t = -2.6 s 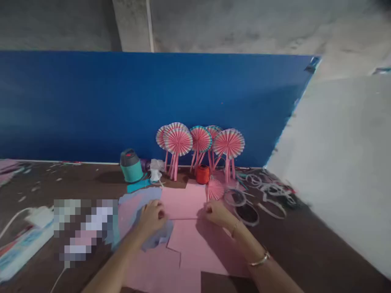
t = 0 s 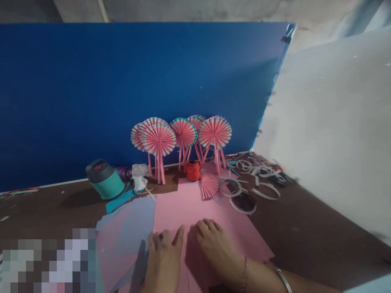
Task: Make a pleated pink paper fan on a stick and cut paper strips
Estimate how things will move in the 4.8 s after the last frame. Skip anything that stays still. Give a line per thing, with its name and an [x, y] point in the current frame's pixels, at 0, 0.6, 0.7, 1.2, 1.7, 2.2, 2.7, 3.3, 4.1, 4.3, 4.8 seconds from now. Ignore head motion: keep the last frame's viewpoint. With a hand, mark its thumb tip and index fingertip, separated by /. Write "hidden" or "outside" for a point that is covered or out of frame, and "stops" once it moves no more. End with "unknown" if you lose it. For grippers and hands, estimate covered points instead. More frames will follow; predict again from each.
left hand: [166, 248]/[181, 226] [161, 247]/[167, 239] [166, 241]/[168, 242] [170, 234]/[176, 235] [171, 226]/[172, 235] [168, 225]/[168, 234] [165, 235]/[178, 231] [171, 239]/[179, 238] [174, 224]/[179, 228] stops
right hand: [198, 236]/[194, 233] [212, 231]/[208, 234] [211, 228]/[207, 231] [212, 222]/[209, 222] [207, 215]/[212, 223] [210, 213]/[212, 220] [209, 215]/[208, 217] [205, 223]/[209, 228] [206, 216]/[203, 219] [207, 215]/[204, 220] [208, 211]/[205, 215]

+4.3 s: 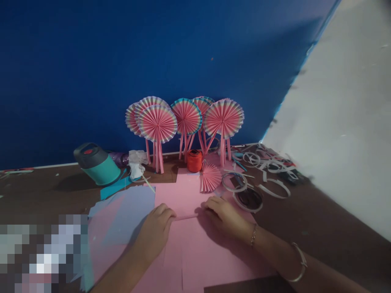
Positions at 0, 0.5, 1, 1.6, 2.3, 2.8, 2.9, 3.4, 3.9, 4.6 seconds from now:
left hand: [171, 216]/[176, 221] [169, 215]/[175, 220] [170, 223]/[189, 215] [164, 235]/[175, 219] [165, 227]/[174, 225] [167, 224]/[179, 223] [168, 222]/[180, 220] [165, 224]/[178, 215] [164, 228]/[175, 222] [164, 224]/[174, 222]
right hand: [207, 210]/[204, 215] [209, 206]/[205, 210] [204, 216]/[198, 214] [210, 220]/[210, 223] [210, 213]/[212, 217] [210, 211]/[207, 214] [210, 208]/[206, 212] [209, 210]/[211, 214] [212, 212]/[212, 216] [212, 208]/[209, 211]

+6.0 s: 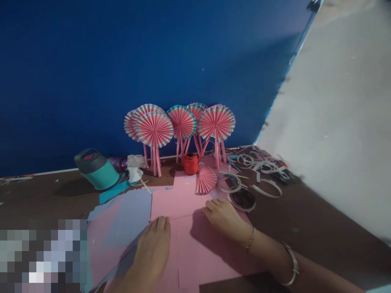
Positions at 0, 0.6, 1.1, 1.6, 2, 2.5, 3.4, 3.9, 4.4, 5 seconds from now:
pink paper sheet with folded edge: [178, 203] [178, 204] [179, 204] [180, 201] [176, 192] [173, 179] [180, 184] [182, 182] [156, 181] [157, 176]
left hand: [155, 234]/[168, 224] [157, 229]/[164, 226] [157, 225]/[167, 224] [152, 213]/[163, 207] [177, 204]/[176, 210] [175, 194]/[174, 195] [153, 190]/[154, 190] [164, 186]/[166, 189] [156, 190]/[156, 191] [161, 190]/[158, 187]
right hand: [209, 213]/[208, 216] [208, 212]/[208, 215] [206, 209]/[206, 211] [205, 205]/[204, 208] [210, 202]/[207, 206] [204, 200]/[204, 189] [195, 206]/[201, 207] [197, 202]/[203, 205] [213, 191]/[212, 196] [248, 197]/[245, 193]

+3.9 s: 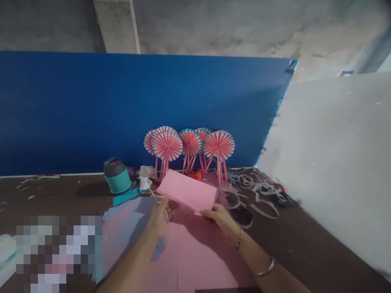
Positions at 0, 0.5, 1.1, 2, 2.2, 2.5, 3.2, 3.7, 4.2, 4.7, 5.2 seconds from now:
pink paper sheet with folded edge: [187, 192] [166, 188] [167, 184] [166, 184] [167, 184] [171, 185] [175, 187] stops
black-handled scissors: [239, 212] [239, 212] [238, 210] [243, 191] [223, 210] [202, 221] stops
left hand: [172, 194]/[173, 197] [165, 196]/[165, 198] [169, 196]/[166, 194] [168, 196]/[165, 195] [169, 196]/[165, 195] [170, 196]/[168, 195] [173, 198]/[173, 195] stops
right hand: [199, 211]/[204, 216] [214, 204]/[213, 209] [245, 214]/[244, 211] [243, 197]/[242, 189] [216, 214]/[214, 209] [203, 234]/[203, 226] stops

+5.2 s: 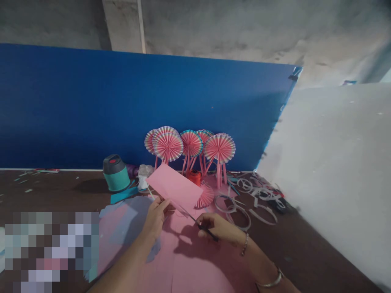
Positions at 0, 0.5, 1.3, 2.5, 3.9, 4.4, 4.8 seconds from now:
pink paper sheet with folded edge: [175, 188] [175, 188] [175, 188] [175, 189] [181, 191] stops
left hand: [171, 199]/[171, 197] [172, 199]/[171, 197] [172, 199]/[171, 197] [172, 200]/[171, 198] [178, 203]/[174, 207] stops

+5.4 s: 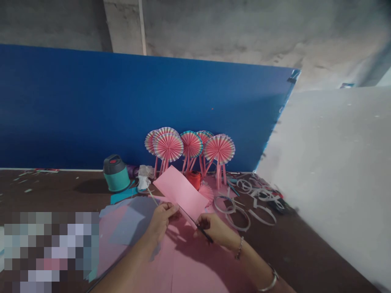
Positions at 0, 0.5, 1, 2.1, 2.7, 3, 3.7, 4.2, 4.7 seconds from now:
right hand: [192, 237]/[198, 230] [193, 236]/[198, 228] [198, 236]/[198, 230] [198, 235]/[192, 229] [201, 235]/[195, 230] [196, 235]/[191, 230] [193, 236]/[191, 230] [196, 236]/[192, 231] [197, 235]/[192, 231]

